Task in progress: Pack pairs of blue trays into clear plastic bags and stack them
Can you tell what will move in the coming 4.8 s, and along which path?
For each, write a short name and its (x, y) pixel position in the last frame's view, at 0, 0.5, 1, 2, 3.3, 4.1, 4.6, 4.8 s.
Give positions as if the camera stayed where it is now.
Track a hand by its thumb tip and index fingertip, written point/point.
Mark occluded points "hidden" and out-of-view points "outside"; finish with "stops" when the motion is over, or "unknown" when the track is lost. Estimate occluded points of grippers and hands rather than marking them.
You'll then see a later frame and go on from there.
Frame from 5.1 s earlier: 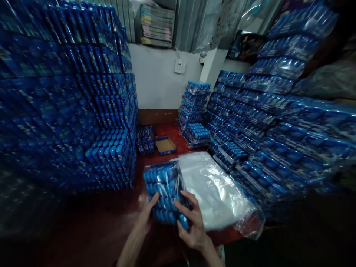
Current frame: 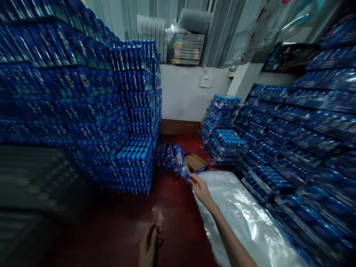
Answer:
block of blue tubes: (135, 151) (135, 151) (135, 151) (135, 151) (130, 171) (169, 220) (166, 209) (166, 210)
blue cardboard tray: (181, 163) (172, 231) (158, 234) (158, 234) (158, 234) (158, 234) (165, 231) (165, 233)
left hand: (156, 229)/(156, 222) (153, 223)/(149, 211) (151, 238)/(148, 219) outside/(17, 255) (116, 185)/(114, 177) (166, 252)/(158, 217) (167, 236)/(165, 211) (163, 234)/(164, 214)
right hand: (189, 180)/(186, 178) (169, 252)/(165, 247) (213, 229)/(210, 219) (190, 205)/(187, 202) (152, 154)/(154, 152) (181, 199)/(179, 191) (179, 207)/(180, 196) (177, 211)/(179, 199)

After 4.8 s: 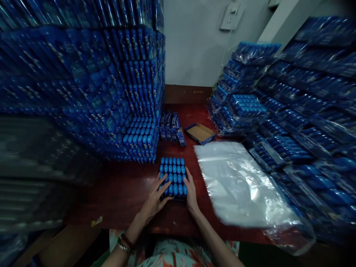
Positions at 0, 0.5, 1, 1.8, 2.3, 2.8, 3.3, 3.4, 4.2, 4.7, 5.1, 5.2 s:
block of blue tubes: (173, 178) (174, 178) (175, 187) (174, 192) (174, 192) (174, 192) (174, 192) (174, 192) (172, 191) (170, 231) (171, 228) (173, 221)
blue cardboard tray: (174, 198) (174, 212) (174, 212) (174, 212) (174, 212) (174, 212) (174, 212) (174, 212) (171, 214) hidden hidden hidden
clear plastic bag: hidden hidden hidden (231, 181) (213, 168) (202, 161) (195, 143) (194, 144) (174, 156) (176, 174) (178, 169) (179, 170)
left hand: (170, 195)/(171, 181) (170, 177)/(167, 161) (169, 184)/(166, 170) (197, 197)/(204, 194) (217, 179)/(225, 164) (203, 156)/(201, 159) (177, 137)/(183, 136) (178, 140)/(183, 137) (159, 168)/(162, 172) (159, 186)/(162, 183) (158, 188)/(159, 185) (156, 195)/(157, 188)
right hand: (184, 178)/(186, 167) (178, 164)/(182, 151) (188, 175)/(189, 165) (229, 192)/(231, 188) (230, 167)/(227, 175) (214, 154)/(212, 160) (203, 144)/(203, 143) (203, 143)/(204, 145) (186, 166)/(183, 171) (185, 187)/(184, 194) (186, 187)/(186, 185) (191, 199)/(189, 191)

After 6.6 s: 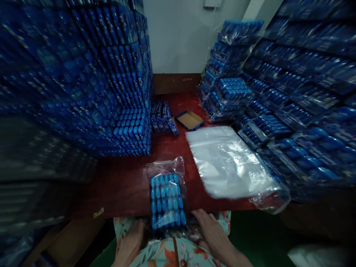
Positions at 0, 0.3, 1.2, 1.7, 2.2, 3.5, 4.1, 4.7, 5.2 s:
block of blue tubes: (167, 201) (167, 181) (163, 155) (161, 156) (154, 158) (145, 166) (145, 161) (159, 151) (159, 155)
blue cardboard tray: hidden hidden (159, 177) (152, 182) (137, 183) (121, 196) (124, 188) (152, 176) (161, 169)
clear plastic bag: (167, 193) (168, 184) (164, 147) (163, 145) (159, 148) (153, 158) (152, 150) (165, 150) (165, 154)
thin adhesive backing strip: hidden hidden hidden hidden hidden hidden (241, 122) (165, 166) (179, 167)
right hand: (197, 233)/(189, 217) (189, 202)/(185, 205) (198, 143)/(201, 131) (213, 174)/(212, 188) (207, 194)/(202, 186) (138, 141)/(134, 138) (298, 80)/(297, 69) (170, 164)/(164, 145) (185, 142)/(186, 147)

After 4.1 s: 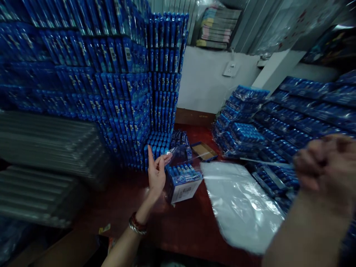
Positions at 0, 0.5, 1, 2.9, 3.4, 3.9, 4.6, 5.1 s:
block of blue tubes: (183, 178) (185, 173) (187, 177) (190, 204) (261, 136) (259, 124) (256, 126) (255, 127)
clear plastic bag: (183, 171) (189, 174) (190, 177) (190, 199) (260, 136) (258, 126) (255, 128) (254, 128)
thin adhesive backing strip: (266, 163) (185, 190) (203, 193) hidden hidden hidden hidden hidden
left hand: (163, 157)/(147, 146) (178, 191)/(174, 171) (177, 204)/(189, 196) (178, 199)/(176, 194) unknown
right hand: (309, 142)/(307, 135) (190, 190)/(186, 169) (211, 170)/(210, 175) (211, 216)/(200, 189) (269, 128)/(258, 131) (261, 114)/(258, 116) (252, 114)/(252, 117) (253, 114)/(250, 117)

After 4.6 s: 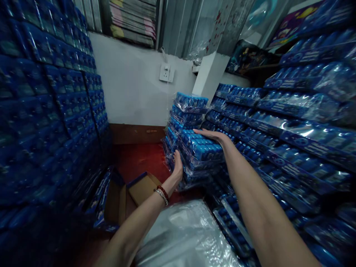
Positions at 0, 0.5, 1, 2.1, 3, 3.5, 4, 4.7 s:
blue cardboard tray: (114, 202) (114, 202) (114, 202) (114, 202) (92, 244) outside stops
right hand: (193, 129)/(196, 132) (194, 130)/(193, 133) (193, 128)/(195, 128) (137, 215)/(137, 205) unknown

